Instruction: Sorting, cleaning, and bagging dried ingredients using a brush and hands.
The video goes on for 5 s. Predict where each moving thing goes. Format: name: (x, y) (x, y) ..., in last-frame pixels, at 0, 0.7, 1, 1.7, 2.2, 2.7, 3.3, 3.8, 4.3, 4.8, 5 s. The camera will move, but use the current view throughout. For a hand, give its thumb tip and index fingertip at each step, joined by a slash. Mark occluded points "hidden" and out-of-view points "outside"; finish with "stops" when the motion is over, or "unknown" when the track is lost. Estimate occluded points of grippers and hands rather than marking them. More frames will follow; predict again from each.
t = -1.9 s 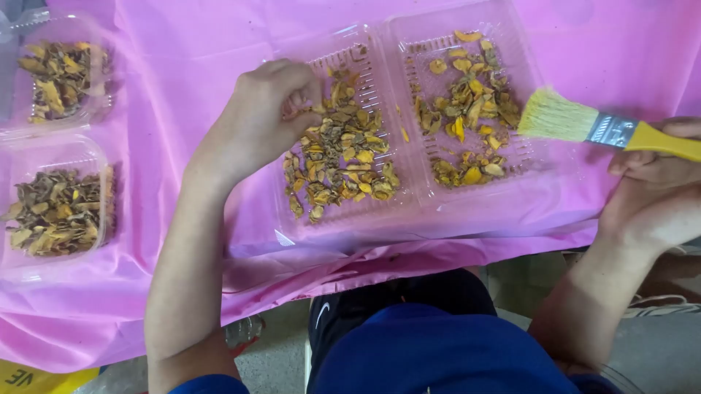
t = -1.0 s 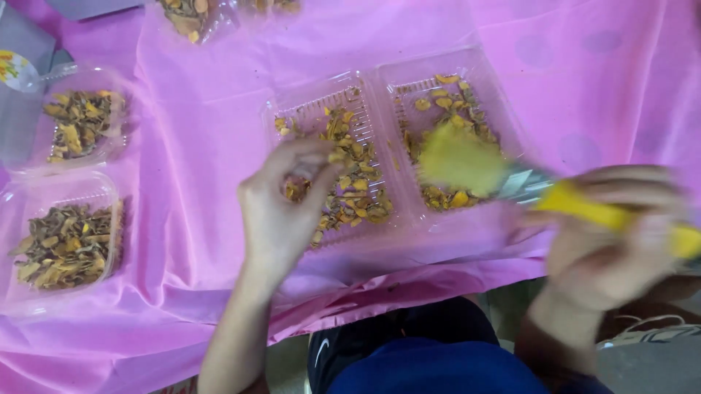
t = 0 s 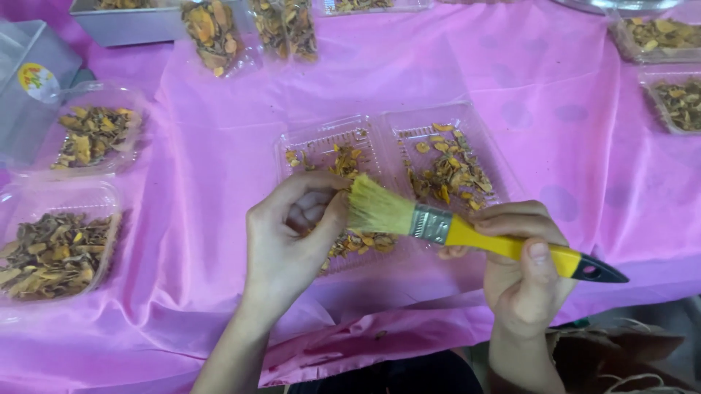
yellow paintbrush: (451, 229) (480, 207) (475, 201) (478, 207) (485, 217) (604, 148) (581, 160) (579, 162) stops
dried yellow root slice: (350, 192) (359, 184) (364, 188) (359, 174) (357, 173) hidden hidden hidden hidden hidden hidden
left hand: (342, 198)/(349, 189) (353, 196)/(351, 190) (354, 199)/(354, 188) (346, 184)/(348, 173) (347, 180)/(349, 173) (402, 140)/(389, 160) (299, 168)/(307, 155) (294, 168)/(295, 161) (306, 163)/(310, 173) (356, 219)/(363, 196) (345, 212)/(353, 202)
right hand: (537, 243)/(487, 231) (571, 215)/(524, 205) (555, 195)/(504, 195) (568, 175)/(518, 195) (578, 187)/(528, 202) (676, 156)/(632, 151) (644, 161)/(612, 164) (642, 162)/(607, 165) stops

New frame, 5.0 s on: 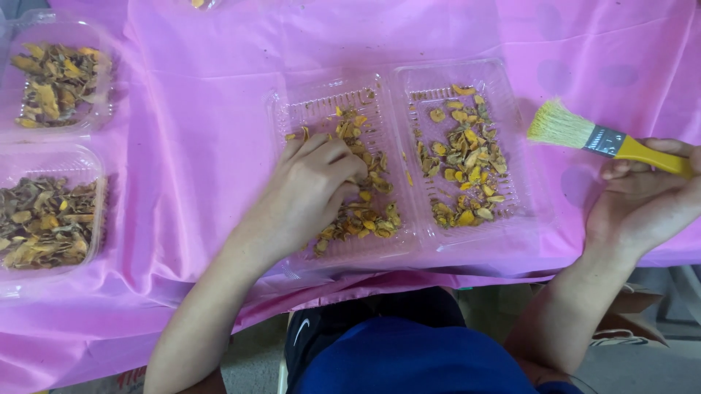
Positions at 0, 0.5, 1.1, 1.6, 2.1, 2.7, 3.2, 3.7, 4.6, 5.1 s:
yellow paintbrush: (621, 146) (680, 157) (463, 219) (550, 184) (657, 168) (631, 169) (625, 170) (622, 171) stops
dried yellow root slice: (360, 185) (354, 148) (357, 158) (388, 158) hidden hidden hidden hidden hidden hidden
left hand: (349, 189)/(358, 179) (354, 156)/(344, 146) (356, 167)/(346, 153) (379, 156)/(386, 154) (347, 135)/(365, 143) (310, 200)/(335, 189) (339, 155)/(340, 151) (297, 235)/(307, 180) (313, 215)/(312, 190) (326, 218)/(339, 145)
right hand: (700, 154)/(652, 150) outside/(691, 193) (572, 233)/(510, 221) (646, 195)/(580, 185) outside/(688, 170) outside/(661, 172) (695, 204)/(656, 173) (690, 207)/(653, 174) (689, 207)/(646, 176) (688, 206)/(651, 180)

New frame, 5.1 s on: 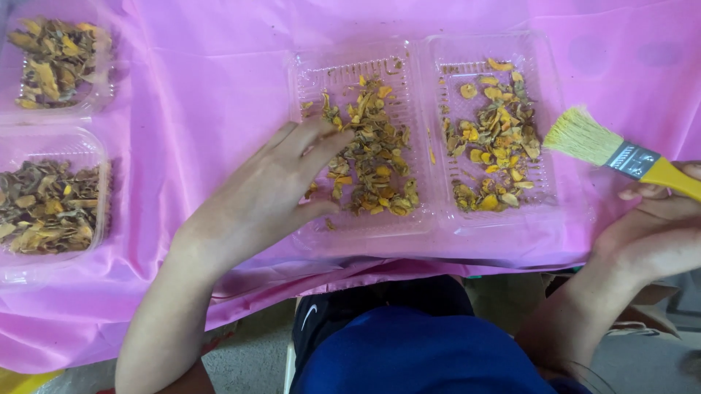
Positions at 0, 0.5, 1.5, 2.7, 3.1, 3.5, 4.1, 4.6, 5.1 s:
yellow paintbrush: (651, 167) (648, 169) (642, 169) (497, 182) (508, 188) (595, 139) outside (661, 173) (686, 179)
dried yellow root slice: hidden hidden hidden (379, 141) (405, 133) (416, 122) hidden hidden hidden
left hand: (336, 212)/(351, 134) (335, 174)/(348, 173) (340, 154)/(368, 152) (373, 148)/(387, 134) (387, 135)/(413, 130) (400, 124)/(414, 122) (360, 158)/(358, 140) (365, 135)/(373, 128) (362, 130)/(366, 130)
right hand: outside/(687, 172) outside/(685, 173) outside/(680, 168) (586, 202)/(542, 189) (602, 205)/(581, 206) (692, 171)/(652, 154) outside outside/(700, 180) outside

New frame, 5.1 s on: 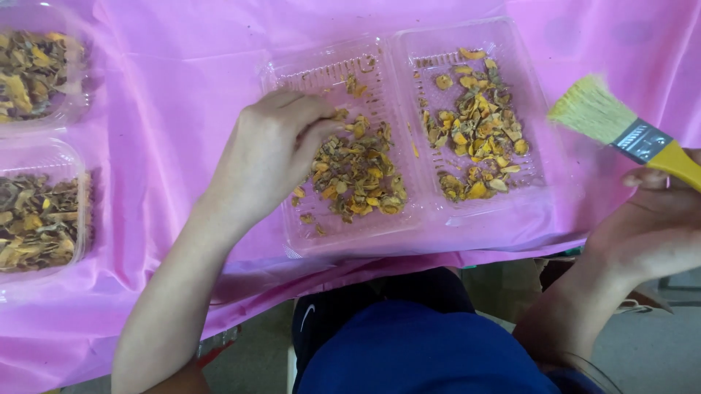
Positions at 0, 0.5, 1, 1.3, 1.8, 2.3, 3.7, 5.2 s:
yellow paintbrush: (659, 151) (532, 154) (528, 148) (524, 162) (660, 153) (652, 153) (550, 194) (662, 166)
dried yellow root slice: (340, 115) (394, 138) (393, 129) (397, 128) hidden hidden hidden hidden
left hand: (337, 121)/(342, 121) (389, 144)/(392, 142) (381, 138)/(394, 132) (392, 138)/(396, 142) (449, 90)/(438, 123) (477, 131)/(465, 132) (356, 137)/(363, 130) (333, 172)/(326, 142)
right hand: outside (624, 186)/(582, 157) (626, 176)/(583, 153) (619, 179)/(572, 163) outside outside/(696, 159) (658, 211)/(600, 202) outside/(682, 182)

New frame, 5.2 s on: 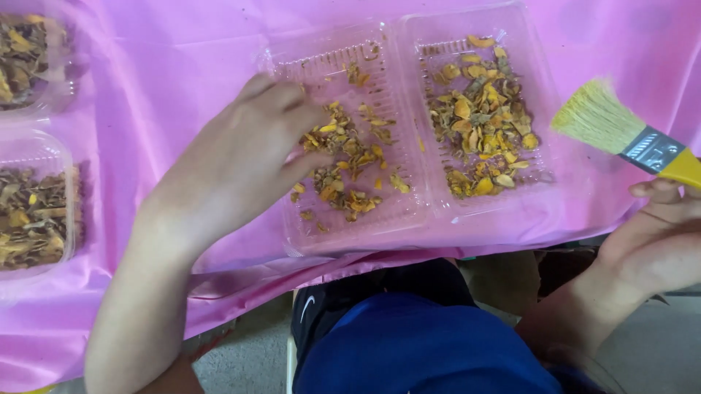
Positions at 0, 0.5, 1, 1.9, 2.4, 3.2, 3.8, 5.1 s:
yellow paintbrush: (673, 161) (646, 159) (639, 160) (642, 168) (634, 168) (620, 171) (615, 169) (608, 169)
left hand: (332, 167)/(325, 135) (333, 167)/(354, 130) (337, 219)/(334, 117) (356, 211)/(350, 94) (356, 174)/(363, 118) (359, 168)/(376, 141) (353, 167)/(391, 132) (336, 159)/(346, 136)
right hand: outside/(692, 178) outside/(692, 157) outside/(674, 163) outside/(679, 169) outside/(674, 171) outside/(662, 172) outside/(657, 178) outside/(654, 173)

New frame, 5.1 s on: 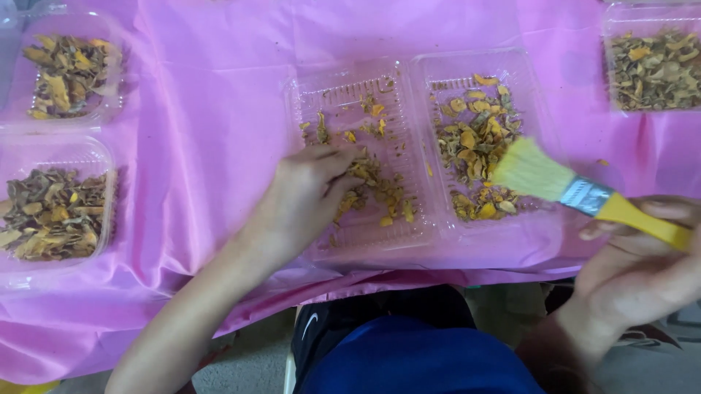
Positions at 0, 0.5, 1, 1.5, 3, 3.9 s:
yellow paintbrush: (607, 205) (465, 196) (466, 216) (622, 193) (629, 200) (639, 195)
pinch of dried root slices: (360, 170) (359, 178) (368, 180) (431, 155) hidden hidden
left hand: (355, 180)/(365, 160) (345, 192)/(367, 160) (354, 191)/(374, 165) (412, 159)/(442, 136) (337, 179)/(375, 150) (369, 162)/(363, 105)
right hand: outside/(650, 211) (545, 200)/(505, 197) (549, 216)/(509, 215) outside/(676, 196) outside/(663, 205) outside/(673, 202)

